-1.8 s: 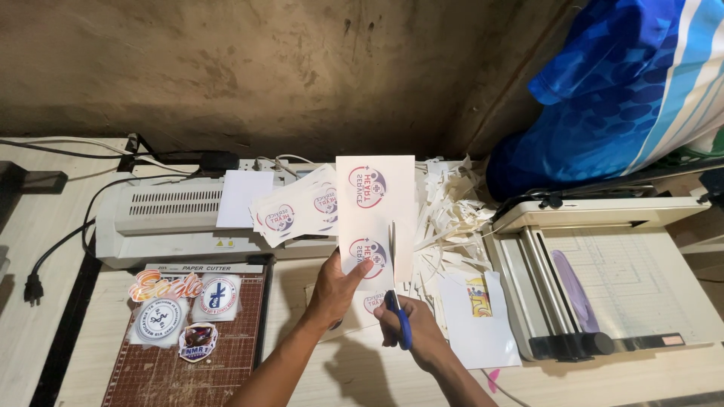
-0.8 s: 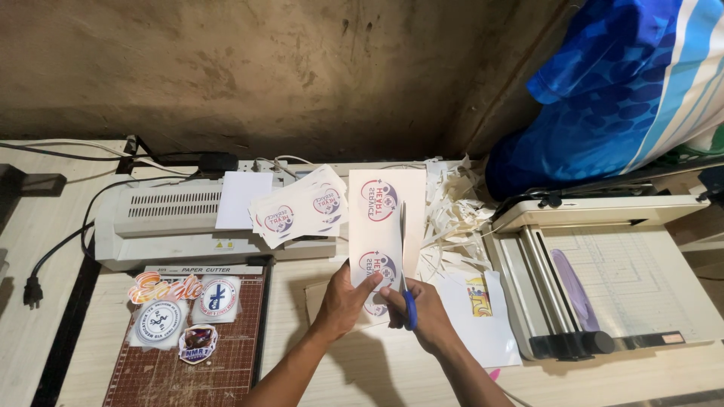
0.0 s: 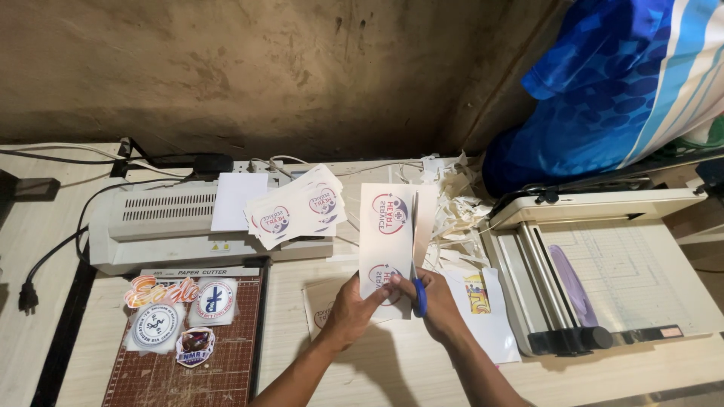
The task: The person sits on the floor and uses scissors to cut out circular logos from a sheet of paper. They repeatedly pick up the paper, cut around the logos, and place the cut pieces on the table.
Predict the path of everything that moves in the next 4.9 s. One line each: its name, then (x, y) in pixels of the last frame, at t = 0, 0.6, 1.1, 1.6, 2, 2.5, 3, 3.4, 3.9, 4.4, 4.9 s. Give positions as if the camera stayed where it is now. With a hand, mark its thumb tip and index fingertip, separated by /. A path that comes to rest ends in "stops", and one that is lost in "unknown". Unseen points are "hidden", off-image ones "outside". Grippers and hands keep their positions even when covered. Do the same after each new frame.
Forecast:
blue-handled scissors: (415, 265) (427, 257) (464, 233) (454, 241) (404, 275) (386, 293) (386, 292) (397, 282) (410, 277) (440, 260) (414, 271)
paper strip with two heart logos: (389, 246) (404, 248) (410, 269) (368, 257) (323, 257) (317, 247) (318, 245) (334, 255) (352, 247) (372, 251) (359, 227)
left hand: (389, 290)/(389, 276) (403, 284)/(403, 265) (394, 295)/(397, 271) (360, 287)/(368, 281) (368, 259)/(366, 249) (365, 249)/(362, 238) (365, 245)/(362, 234) (378, 259)/(376, 248) (391, 256)/(392, 249) (383, 297)/(397, 276) (369, 262)/(364, 253)
right hand: (394, 277)/(390, 281) (406, 265)/(405, 275) (439, 247)/(440, 255) (422, 264)/(429, 265) (384, 300)/(384, 300) (369, 320)/(373, 325) (369, 315)/(376, 325) (376, 306)/(384, 316) (390, 296)/(395, 307) (413, 284)/(416, 283) (392, 292)/(391, 295)

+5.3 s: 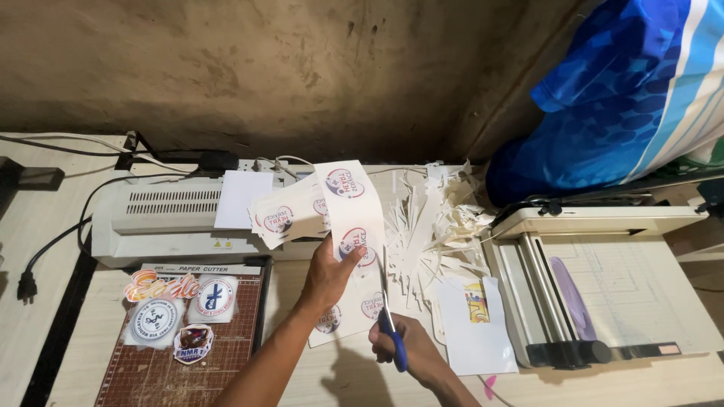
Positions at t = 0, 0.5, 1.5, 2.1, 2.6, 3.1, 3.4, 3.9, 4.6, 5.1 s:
blue-handled scissors: (386, 305) (388, 302) (396, 291) (405, 281) (406, 279) (415, 268) (416, 267) (419, 267) (468, 240) (422, 262)
paper strip with two heart logos: (353, 217) (358, 216) (370, 227) (379, 239) (381, 239) (389, 251) (389, 253) (393, 253) (385, 270) (340, 273)
left hand: (364, 249)/(362, 233) (369, 249)/(366, 233) (378, 266)/(371, 234) (385, 283)/(381, 254) (385, 282)/(380, 252) (389, 297)/(389, 269) (391, 299)/(390, 270) (394, 298)/(394, 267) (349, 278)/(352, 258) (384, 282)/(377, 269)
right hand: (370, 334)/(375, 339) (373, 328)/(379, 338) (376, 312)/(384, 327) (383, 297)/(389, 311) (382, 296)/(392, 311) (394, 281)/(388, 283) (394, 279)/(388, 283) (395, 279)/(393, 286) (435, 265)/(441, 267) (393, 285)/(396, 292)

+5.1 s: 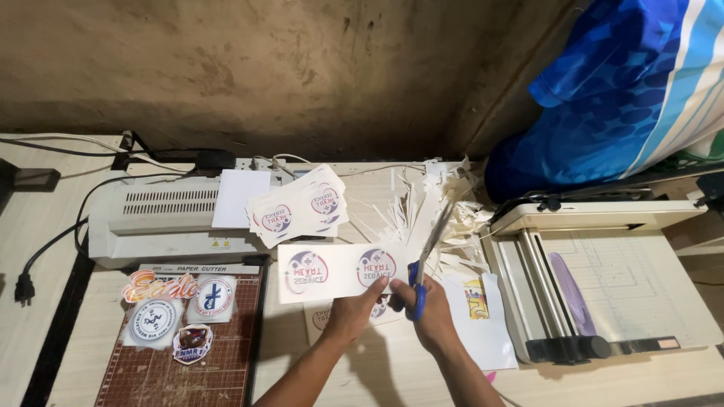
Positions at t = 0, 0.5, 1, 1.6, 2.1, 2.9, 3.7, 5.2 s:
blue-handled scissors: (423, 258) (387, 304) (386, 302) (390, 302) (399, 293) (445, 270) (448, 253) (423, 291)
paper strip with two heart logos: (340, 270) (319, 254) (325, 256) (332, 254) (348, 260) (373, 243) (372, 271) (296, 224)
paper strip with two heart logos: (333, 315) (333, 315) (333, 315) (333, 315) (333, 315) (333, 315) (333, 315) (353, 296)
left hand: (385, 279)/(378, 265) (366, 254)/(364, 245) (372, 256)/(367, 247) (376, 258)/(372, 251) (386, 269)/(380, 261) (404, 274)/(402, 259) (333, 281)/(334, 277) (343, 327)/(343, 321)
right hand: (394, 282)/(397, 288) (369, 332)/(373, 334) (368, 329)/(374, 334) (370, 326)/(378, 335) (379, 317)/(383, 325) (424, 279)/(419, 282) (419, 268)/(422, 270) (410, 314)/(413, 315)

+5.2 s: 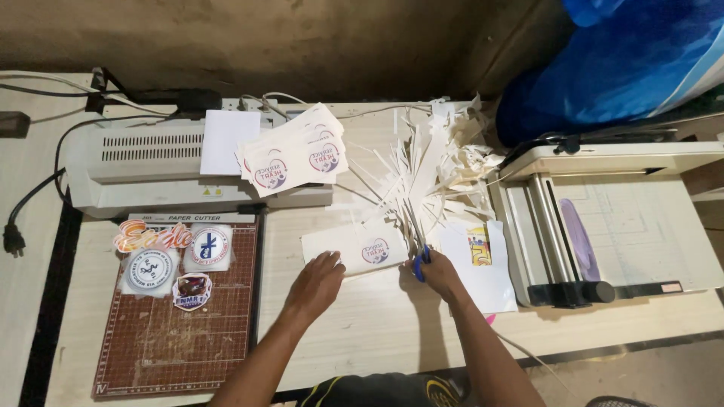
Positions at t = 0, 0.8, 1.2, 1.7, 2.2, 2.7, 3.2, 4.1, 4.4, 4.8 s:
blue-handled scissors: (422, 240) (431, 259) (422, 250) (438, 232) (415, 238) (377, 277) (379, 274) (387, 259) (389, 260) (394, 259)
paper strip with two heart logos: (352, 251) (349, 265) (363, 260) (377, 259) (344, 215) (323, 179) (332, 175) (352, 192) (354, 193) (360, 201)
left hand: (340, 276)/(339, 270) (341, 270)/(338, 272) (355, 289)/(358, 279) (336, 263)/(367, 265) (353, 253)/(351, 248) (343, 220)/(343, 222) (347, 215)/(350, 222) (361, 230)/(363, 236) (362, 230)/(362, 235) (365, 242)/(363, 230)
right hand: (408, 263)/(411, 264) (410, 268)/(415, 278) (399, 263)/(405, 268) (410, 253)/(417, 258) (392, 264)/(394, 257) (360, 312)/(364, 306) (363, 304)/(368, 310) (367, 288)/(373, 293) (369, 285)/(375, 294) (371, 281)/(379, 290)

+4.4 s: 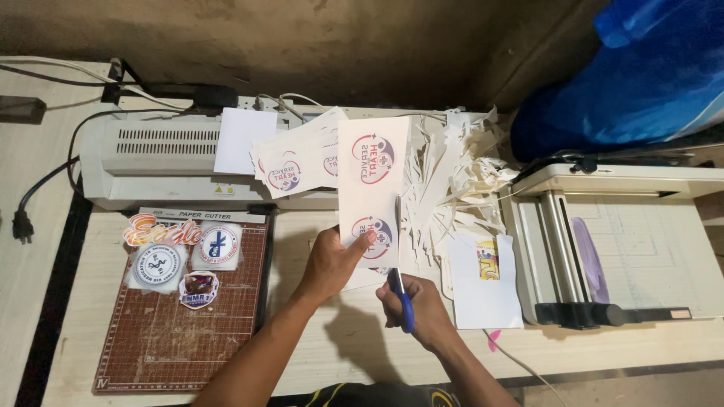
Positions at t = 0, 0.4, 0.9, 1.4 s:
blue-handled scissors: (399, 266) (404, 265) (411, 254) (411, 254)
paper strip with two heart logos: (372, 198) (378, 206) (382, 212) (381, 212)
left hand: (374, 235)/(373, 239) (377, 247)/(375, 235) (384, 255)/(381, 249) (384, 255)/(382, 246)
right hand: (378, 290)/(384, 300) (381, 287)/(388, 296) (390, 277)/(391, 284) (388, 274)/(386, 283)

